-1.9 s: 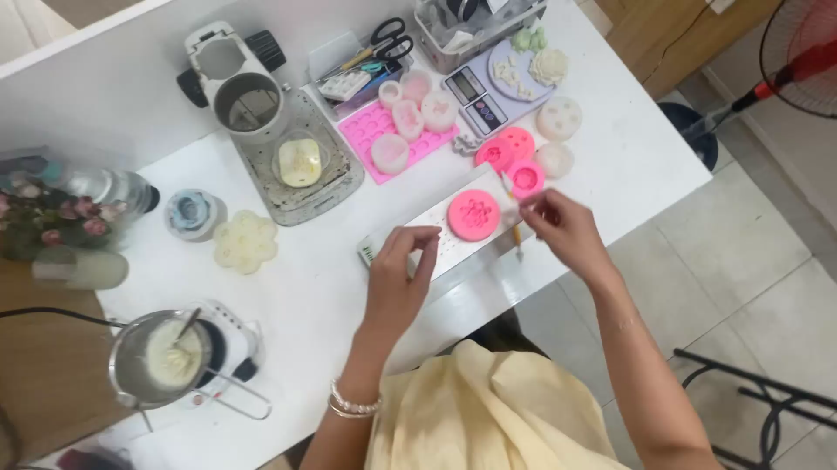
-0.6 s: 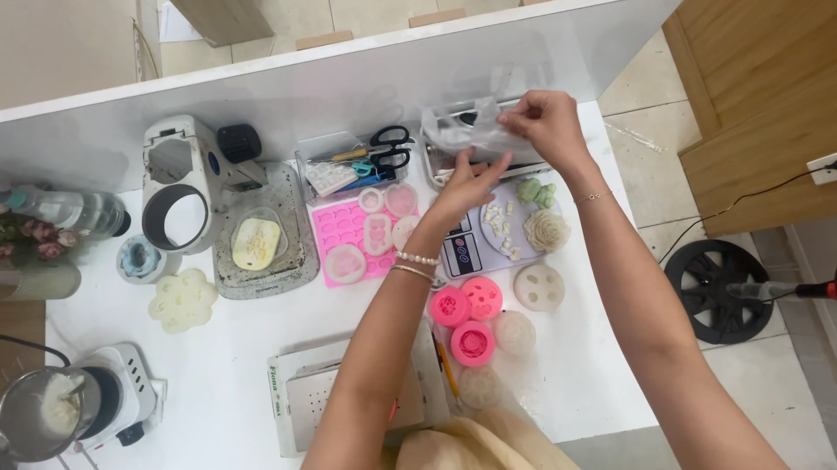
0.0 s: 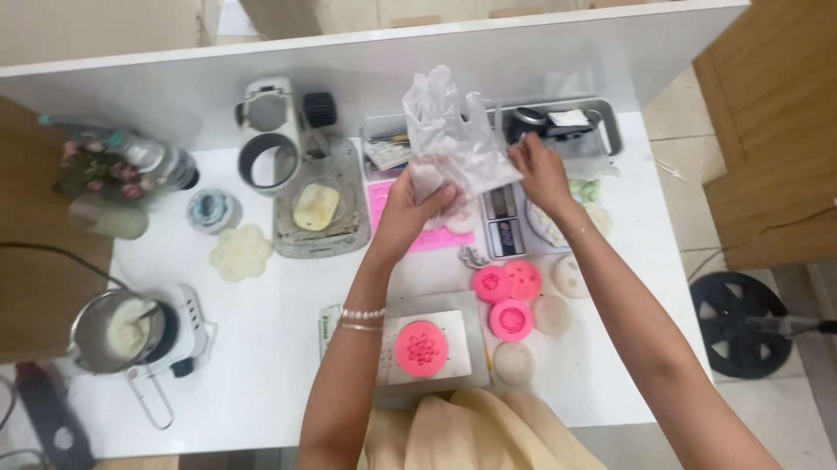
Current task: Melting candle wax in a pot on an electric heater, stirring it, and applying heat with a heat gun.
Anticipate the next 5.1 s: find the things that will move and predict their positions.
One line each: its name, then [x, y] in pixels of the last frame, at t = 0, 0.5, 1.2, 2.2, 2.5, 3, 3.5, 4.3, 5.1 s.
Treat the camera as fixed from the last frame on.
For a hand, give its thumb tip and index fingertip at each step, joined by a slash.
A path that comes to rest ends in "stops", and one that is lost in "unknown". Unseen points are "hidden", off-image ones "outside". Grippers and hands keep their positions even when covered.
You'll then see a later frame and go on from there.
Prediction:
left hand: [449, 190]/[444, 163] [322, 301]/[300, 250] [268, 302]/[248, 281] [247, 362]/[224, 333] [268, 358]/[279, 352] [300, 322]/[302, 284] [296, 299]/[350, 321] [278, 303]/[300, 270] [311, 256]/[308, 213]
right hand: [511, 151]/[525, 154] [449, 271]/[439, 254] [260, 371]/[222, 352] [312, 331]/[319, 332] [317, 325]/[329, 334] [298, 328]/[311, 341] [283, 321]/[297, 335] [283, 349]/[287, 338] [266, 410]/[279, 405]

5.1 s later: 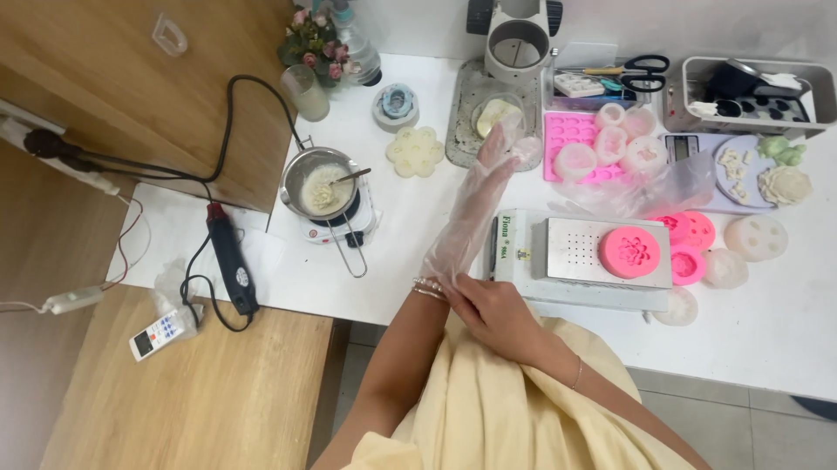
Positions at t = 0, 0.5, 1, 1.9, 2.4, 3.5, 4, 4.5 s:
left hand: [515, 161]/[499, 124] [451, 177]/[456, 167] [570, 200]/[582, 201] [583, 197]/[579, 196] [544, 237]/[550, 220] [506, 307]/[502, 299] [520, 334]/[536, 327] [528, 362]/[532, 360]
right hand: [451, 293]/[461, 291] [574, 279]/[569, 276] [657, 169]/[672, 172] [656, 198]/[688, 207] [536, 206]/[532, 168] [530, 181]/[480, 135] [561, 177]/[490, 149] [549, 202]/[548, 141]

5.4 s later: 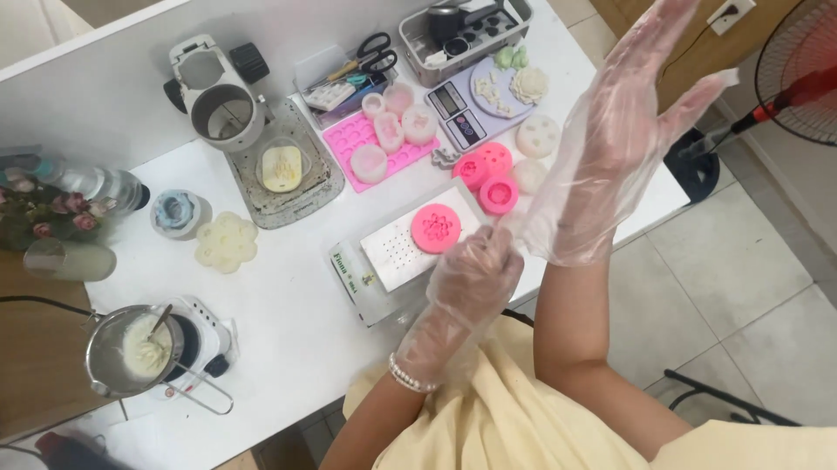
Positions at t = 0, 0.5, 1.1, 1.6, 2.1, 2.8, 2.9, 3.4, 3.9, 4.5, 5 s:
metal stirring spoon: [160, 321] [160, 321] [160, 321] [160, 321] [160, 321] [160, 321] [160, 321] [144, 340] [122, 379] [119, 347] [118, 373]
left hand: [510, 253]/[501, 243] [497, 218]/[493, 205] [487, 212]/[479, 204] [479, 211]/[469, 203] [401, 270]/[370, 265] [147, 437]/[206, 422] [123, 444]/[194, 417] [233, 348]/[252, 340] [219, 356]/[239, 357] [214, 353]/[234, 360] [208, 357]/[231, 366]
right hand: [734, 74]/[692, 10] outside [460, 58]/[474, 52] [476, 49]/[482, 44] [489, 55]/[492, 35] [277, 348]/[289, 327] [273, 360]/[282, 338] [194, 303]/[212, 279] [180, 342]/[211, 329] [200, 311]/[216, 308] [191, 330]/[200, 320]

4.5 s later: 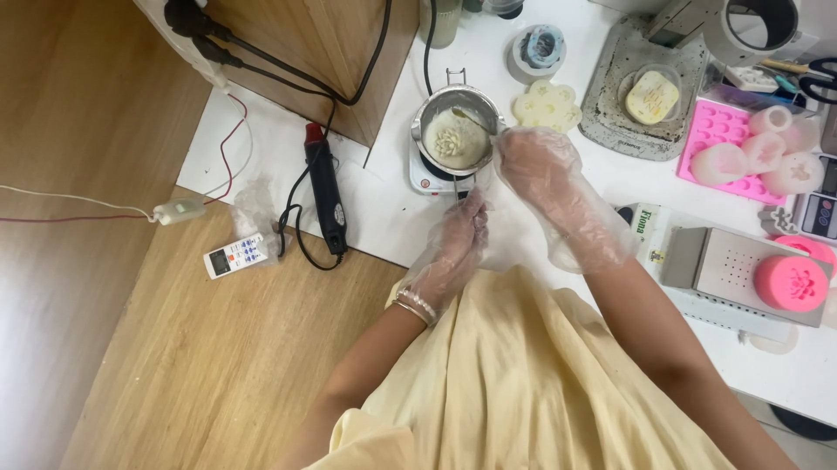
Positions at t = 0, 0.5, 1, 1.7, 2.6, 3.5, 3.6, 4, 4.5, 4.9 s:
metal stirring spoon: [476, 121] [452, 143] [454, 133] [472, 128] [476, 140] hidden hidden hidden hidden [487, 118]
left hand: [475, 190]/[481, 211] [474, 189]/[478, 213] [475, 197]/[476, 213] [473, 189]/[482, 210] [471, 190]/[478, 211] [437, 203]/[448, 200] [443, 197]/[455, 195] [446, 196]/[449, 200] [449, 189]/[448, 202] [479, 184]/[482, 207]
right hand: [505, 147]/[515, 156] [483, 155]/[490, 153] [486, 186]/[483, 166] [495, 160]/[502, 153] [506, 167]/[510, 168] [496, 175]/[498, 159] [494, 176]/[496, 158] [484, 181]/[486, 162] [524, 148]/[525, 140] [540, 116]/[539, 120]

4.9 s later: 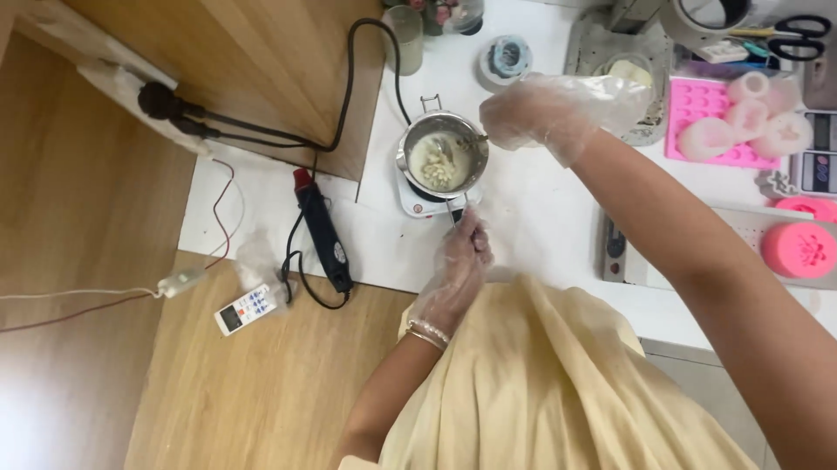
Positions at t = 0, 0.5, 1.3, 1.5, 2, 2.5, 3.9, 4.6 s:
metal stirring spoon: [468, 141] [468, 164] [473, 153] [470, 140] [467, 155] [465, 135] [462, 141] [464, 153]
right hand: [521, 130]/[521, 133] [503, 161]/[511, 157] [493, 159]/[507, 160] [497, 138]/[516, 143] [508, 159]/[504, 142] [513, 152]/[509, 140] [508, 145]/[505, 136] [513, 136]/[528, 135]

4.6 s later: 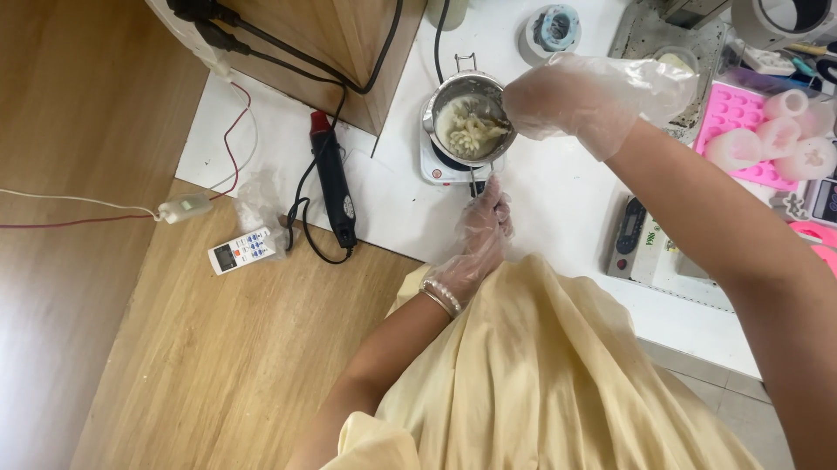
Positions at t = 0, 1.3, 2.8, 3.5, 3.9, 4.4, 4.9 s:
metal stirring spoon: [500, 124] hidden hidden [498, 119] [493, 97] [482, 95] [468, 92]
left hand: [494, 176]/[499, 204] [492, 180]/[499, 209] [485, 185]/[495, 215] [482, 178]/[487, 211] [480, 180]/[484, 213] [478, 178]/[476, 214] [474, 180]/[473, 218]
right hand: [555, 113]/[570, 116] [523, 178]/[500, 167] [482, 103]/[469, 103] [537, 127]/[545, 120] [529, 121]/[533, 102] [525, 116]/[529, 89] [516, 88]/[508, 74]

